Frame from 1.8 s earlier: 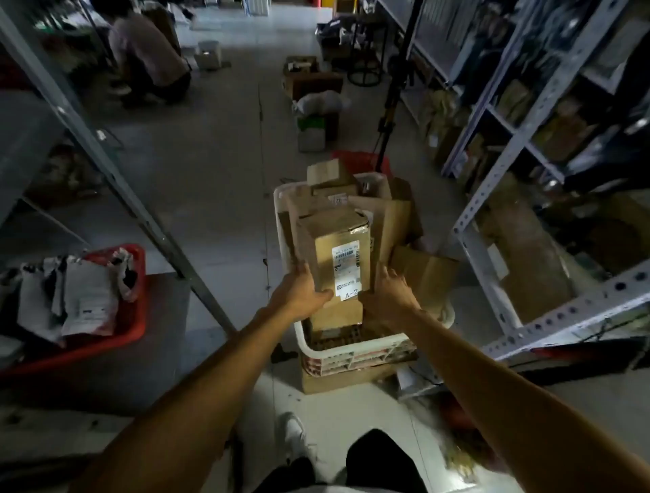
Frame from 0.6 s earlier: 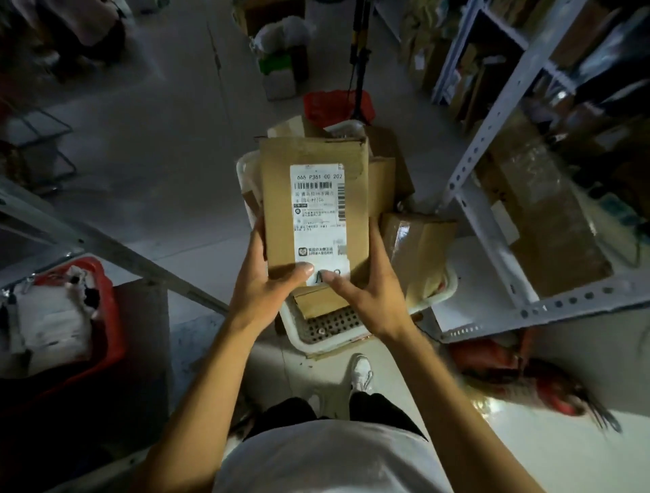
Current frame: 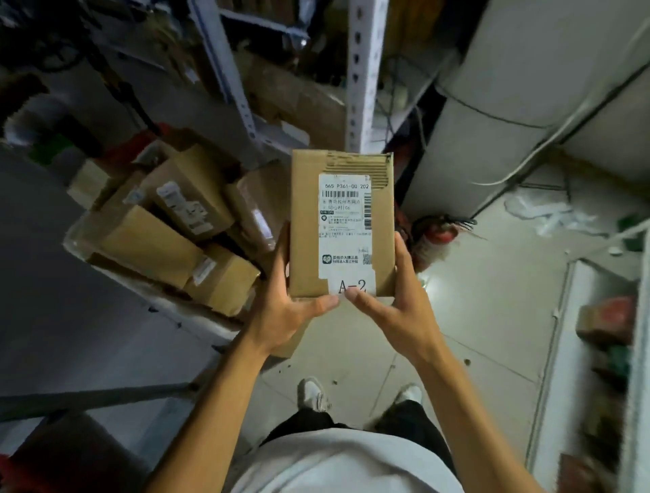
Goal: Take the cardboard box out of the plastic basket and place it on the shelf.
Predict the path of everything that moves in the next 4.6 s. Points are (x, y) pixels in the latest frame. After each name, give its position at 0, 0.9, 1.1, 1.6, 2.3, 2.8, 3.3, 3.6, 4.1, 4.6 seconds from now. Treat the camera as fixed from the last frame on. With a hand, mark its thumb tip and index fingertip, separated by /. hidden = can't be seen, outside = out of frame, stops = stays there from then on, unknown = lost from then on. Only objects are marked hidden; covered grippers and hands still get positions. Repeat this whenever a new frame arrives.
cardboard box with A-2 at the label's bottom: (342, 224) outside outside outside outside outside outside outside hidden hidden
left hand: (338, 301)/(297, 232) outside outside outside outside outside outside outside (470, 323)/(449, 281) (341, 343)/(297, 326)
right hand: (344, 289)/(383, 224) outside outside outside outside outside outside outside (508, 336)/(512, 295) (374, 315)/(350, 281)

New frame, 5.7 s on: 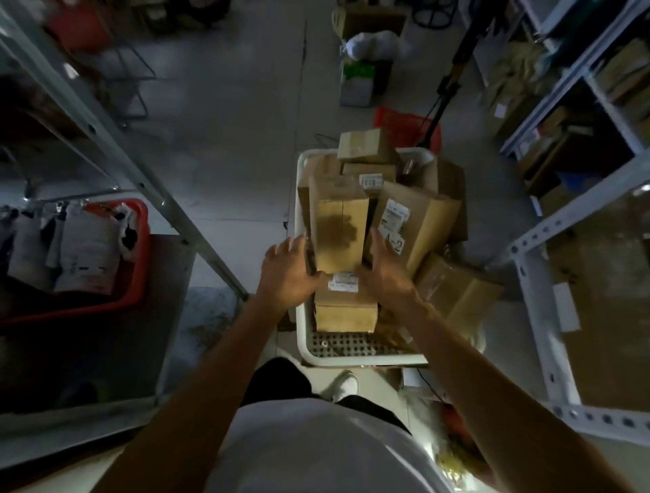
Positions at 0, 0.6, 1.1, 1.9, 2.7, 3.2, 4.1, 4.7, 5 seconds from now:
cardboard box with tilted A-2 corner sticker: (338, 224) (335, 202) (329, 221) (328, 293) (330, 322) (350, 320) (353, 336) (355, 351) (355, 345)
left hand: (326, 270)/(305, 241) (344, 182)/(344, 167) (338, 213)/(333, 196) (307, 315)/(311, 268) (325, 330)/(325, 264) (348, 322)/(340, 266) (338, 332)/(326, 296) (329, 367)/(331, 324) (325, 371)/(335, 320)
right hand: (351, 263)/(371, 227) (341, 207)/(359, 210) (343, 212)/(362, 227) (329, 291)/(374, 288) (317, 358)/(362, 332) (317, 355)/(359, 366) (377, 371)/(383, 377) (327, 375)/(386, 369) (328, 363)/(386, 363)

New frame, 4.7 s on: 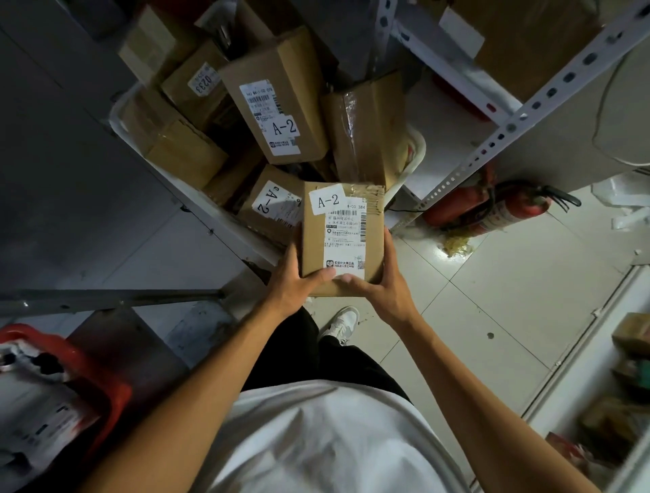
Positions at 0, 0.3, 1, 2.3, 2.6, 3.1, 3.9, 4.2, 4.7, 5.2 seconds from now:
cardboard box with tilted A-2 corner sticker: (343, 238) (338, 233) (498, 276) outside outside outside outside outside outside hidden
left hand: (336, 270)/(305, 240) (336, 276)/(305, 235) (432, 300)/(454, 237) outside outside outside outside outside outside (619, 338)/(640, 290)
right hand: (341, 277)/(377, 227) (333, 268)/(373, 222) (447, 326)/(520, 296) outside outside outside outside outside outside outside

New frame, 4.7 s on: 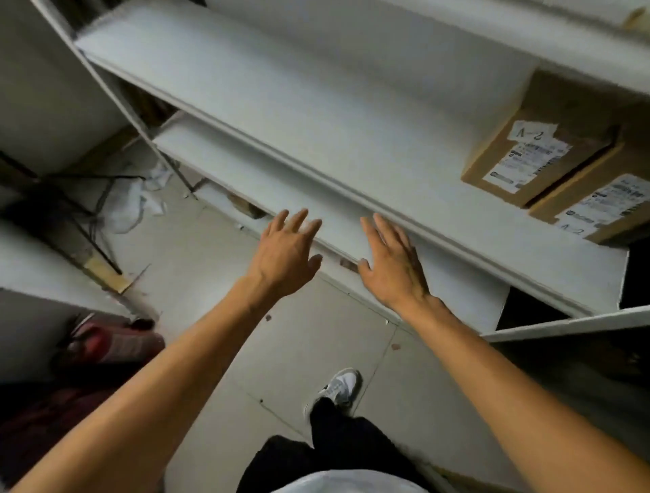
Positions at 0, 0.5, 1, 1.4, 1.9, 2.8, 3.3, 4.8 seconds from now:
left hand: (322, 255)/(319, 214) outside outside outside outside unknown
right hand: (364, 256)/(368, 214) outside outside outside outside outside outside outside

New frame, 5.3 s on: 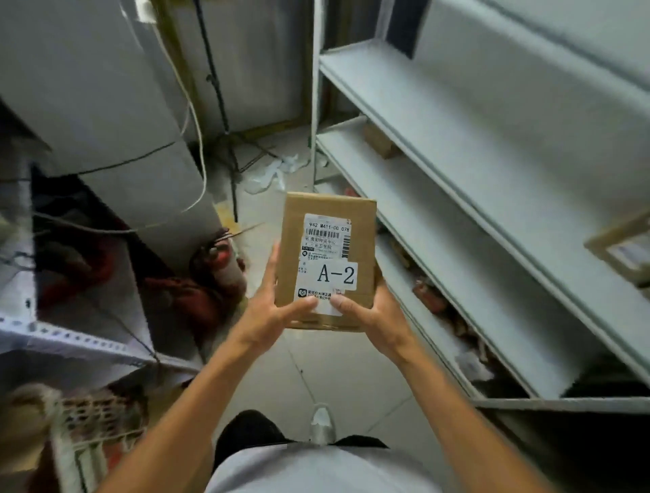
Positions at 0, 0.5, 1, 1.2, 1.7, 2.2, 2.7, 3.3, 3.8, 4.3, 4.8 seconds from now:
cardboard box with large A-2 sticker mid-label: (326, 261) (455, 217) (537, 206) (566, 201) (595, 193) (617, 189) (617, 187) (617, 187) hidden hidden hidden
left hand: (320, 305)/(285, 241) (414, 253)/(421, 200) (477, 244)/(501, 211) (503, 238)/(523, 213) (547, 216)/(553, 196) (565, 208)/(566, 195) (548, 212)/(563, 194) (425, 226)/(424, 205) (280, 289)/(256, 266) (126, 477)/(67, 489) outside
right hand: (329, 298)/(346, 259) (435, 248)/(452, 237) (499, 241)/(548, 231) (528, 229)/(572, 226) (553, 232)/(596, 232) (573, 233)/(581, 235) (571, 241)/(599, 231) (465, 224)/(475, 206) (314, 281)/(307, 248) (167, 435)/(124, 408) (50, 461)/outside

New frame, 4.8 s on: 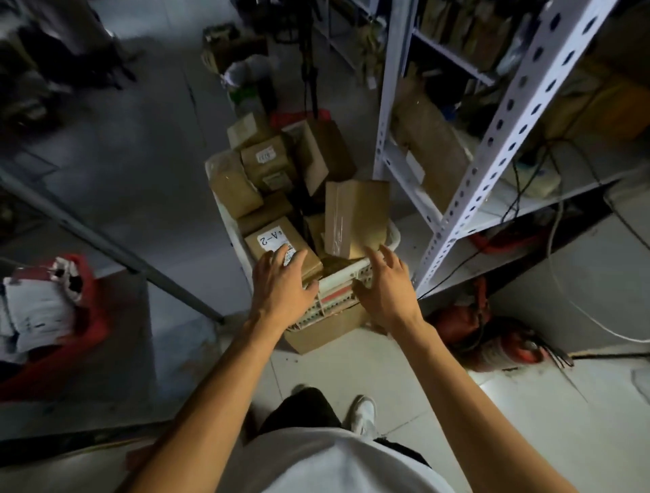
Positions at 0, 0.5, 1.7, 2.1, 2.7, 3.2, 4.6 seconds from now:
taped cardboard box with A-2 above inverted label: (356, 219) (356, 219) (298, 219) (321, 233) (316, 235) (316, 230) outside
left hand: (316, 278)/(303, 245) (297, 241)/(285, 216) (307, 188)/(273, 194) (291, 214)/(293, 199) (293, 214)/(285, 197) (292, 221)/(286, 208) outside
right hand: (356, 286)/(366, 246) (335, 241)/(349, 212) (303, 202)/(310, 193) (294, 212)/(338, 181) (325, 203)/(336, 202) (326, 208)/(336, 215) outside

